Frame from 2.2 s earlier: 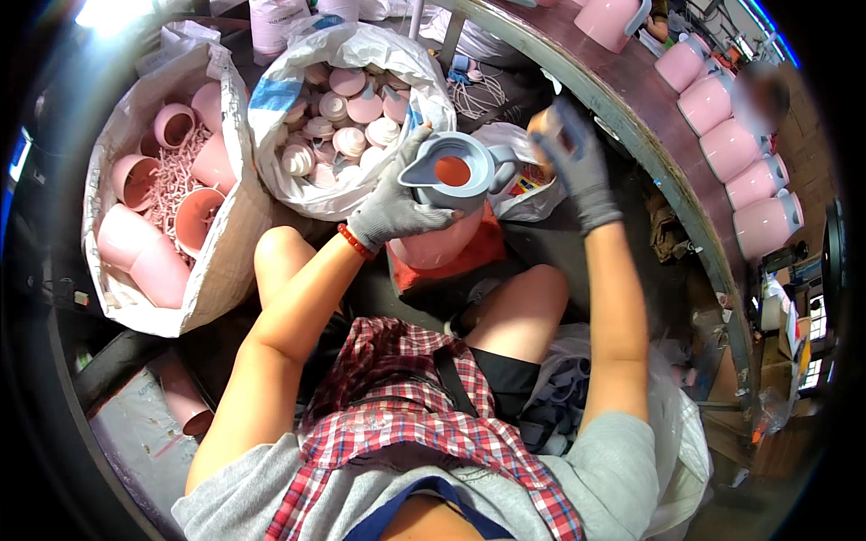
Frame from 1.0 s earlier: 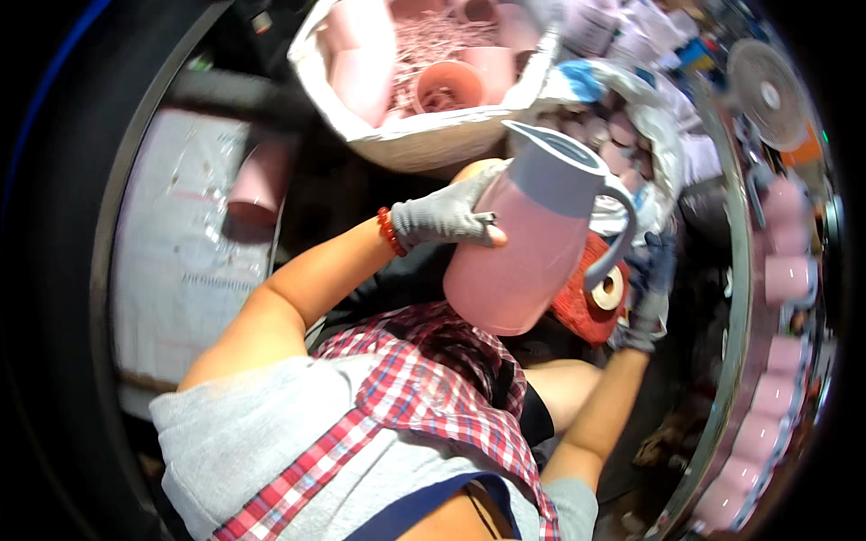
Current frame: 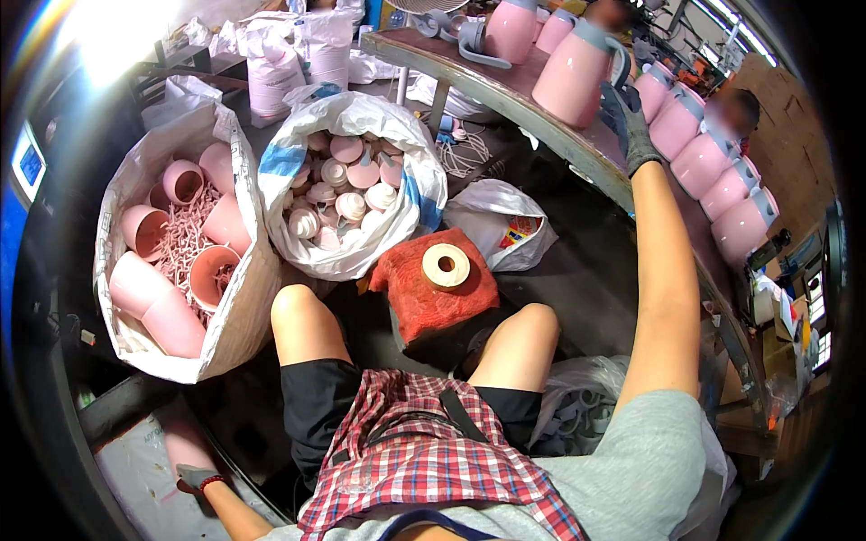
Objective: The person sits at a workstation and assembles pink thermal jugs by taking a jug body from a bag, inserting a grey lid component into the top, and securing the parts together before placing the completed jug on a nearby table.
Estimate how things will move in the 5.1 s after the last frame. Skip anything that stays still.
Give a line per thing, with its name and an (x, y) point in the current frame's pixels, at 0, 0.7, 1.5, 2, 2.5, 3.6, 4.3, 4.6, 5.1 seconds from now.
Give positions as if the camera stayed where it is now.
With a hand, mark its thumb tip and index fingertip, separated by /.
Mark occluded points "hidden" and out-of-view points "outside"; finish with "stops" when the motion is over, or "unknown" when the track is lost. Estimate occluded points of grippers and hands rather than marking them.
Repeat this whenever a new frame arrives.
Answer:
pink jug with grey top and handle: (575, 76) (523, 93) (523, 93) hidden hidden hidden hidden hidden hidden
pink jug body: (187, 446) (239, 326) (294, 423) (341, 402) (336, 388) hidden (409, 402) (400, 429) (406, 437)
grey jug top with spout and handle: hidden hidden hidden hidden hidden hidden (517, 315) (415, 360) (410, 365)
pink plastic scrap piece: hidden (262, 348) (578, 69) hidden hidden hidden hidden hidden hidden
left hand: (176, 388)/(161, 380) (156, 330)/(178, 303) (227, 398)/(250, 403) (294, 322)/(327, 321) (270, 314)/(317, 316) unknown
right hand: (594, 88)/(596, 83) (308, 382)/(295, 327) (439, 141)/(438, 108) (561, 313)/(557, 282) (552, 482)/(562, 478) (550, 514)/(555, 508) (562, 328)/(560, 297) (472, 368)/(463, 315) (462, 373)/(452, 323)

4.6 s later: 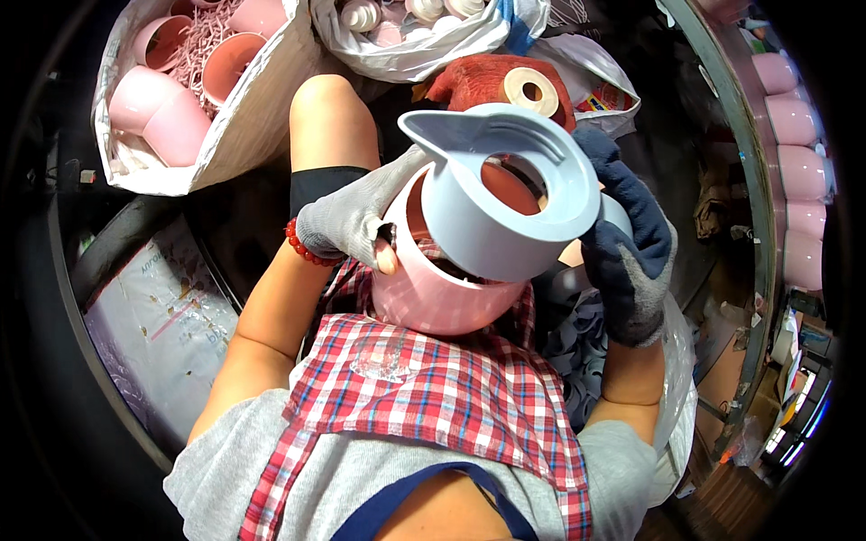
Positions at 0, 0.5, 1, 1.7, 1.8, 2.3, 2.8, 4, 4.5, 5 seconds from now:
pink jug body: (440, 277) (442, 288) (444, 293) (441, 295) (441, 294) (441, 293) (446, 296) stops
grey jug top with spout and handle: (506, 189) (494, 195) (497, 198) (474, 194) (477, 194) (487, 192) (500, 201) (513, 200) (506, 206) (492, 201)
left hand: (386, 279)/(462, 149) (396, 281)/(460, 162) (402, 276)/(463, 159) (386, 274)/(454, 168) (391, 274)/(450, 155) (476, 237)/(484, 117) (482, 251)/(487, 123) (509, 267)/(520, 141) (448, 238)/(483, 111) (466, 219)/(476, 136)
right hand: (592, 234)/(592, 153) (576, 236)/(566, 158) (580, 234)/(571, 163) (563, 231)/(551, 150) (562, 228)/(550, 151) (554, 237)/(558, 152) (554, 256)/(556, 147) (516, 277)/(533, 122) (517, 279)/(522, 147) (490, 277)/(502, 159)

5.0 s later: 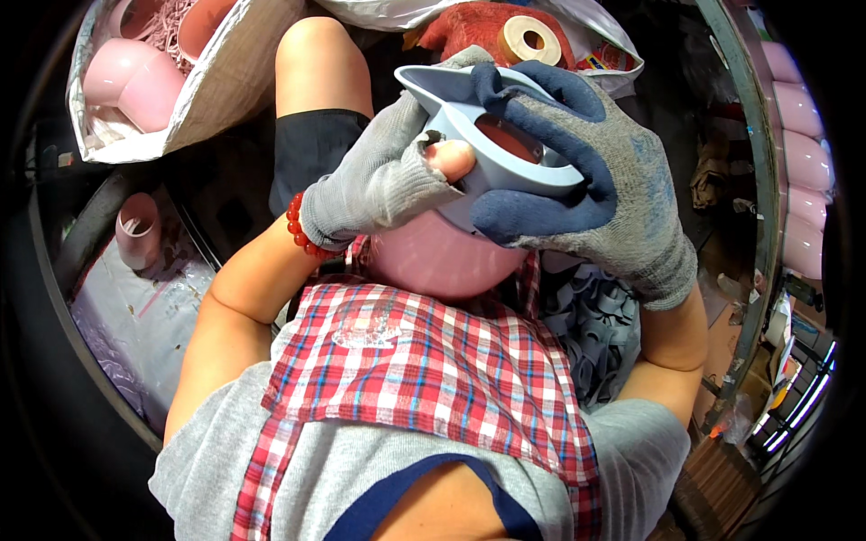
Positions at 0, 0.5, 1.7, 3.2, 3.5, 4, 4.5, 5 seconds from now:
pink jug body: (441, 257) (436, 260) (440, 251) hidden (440, 271) (441, 266) (440, 248) (433, 229)
grey jug top with spout and handle: (498, 142) (480, 150) (516, 124) (485, 163) (481, 163) (482, 152) (451, 140) (444, 123)
left hand: (469, 158)/(478, 72) (448, 166)/(472, 76) (439, 247)/(469, 48) unknown
right hand: (495, 229)/(510, 95) (478, 226)/(493, 109) (520, 199)/(546, 43) (504, 235)/(498, 89) (499, 232)/(491, 92) (494, 215)/(487, 92) (446, 208)/(458, 86) (443, 169)/(454, 96)

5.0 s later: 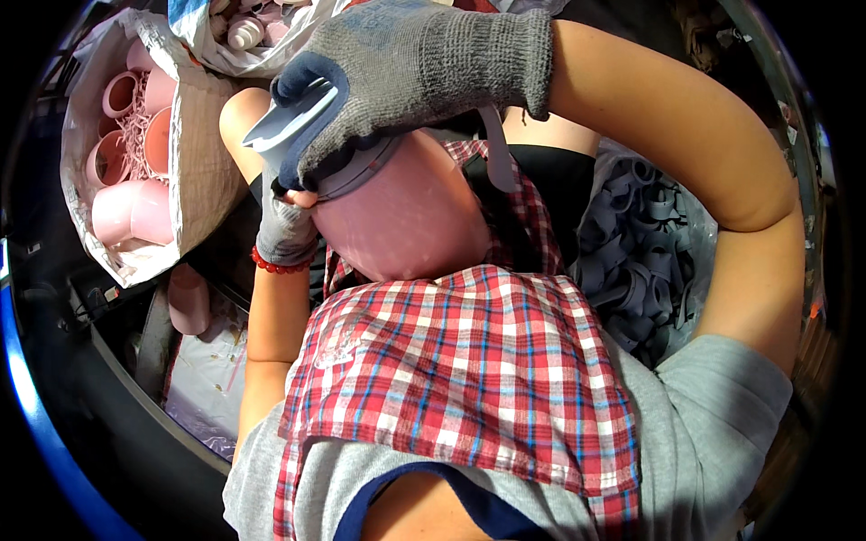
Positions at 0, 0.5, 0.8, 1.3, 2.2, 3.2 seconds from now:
pink jug body: (403, 216) (411, 216) (408, 218) (392, 226) (369, 1) (377, 10)
grey jug top with spout and handle: (309, 135) (307, 142) (328, 133) (372, 118) outside outside
left hand: (293, 194)/(301, 124) (364, 225)/(333, 136) (361, 234)/(320, 110) (378, 171)/(348, 57) outside (385, 22)/outside
right hand: (313, 175)/(319, 105) (317, 186)/(319, 116) (363, 176)/(327, 88) (409, 168)/(349, 71) (421, 28)/outside outside

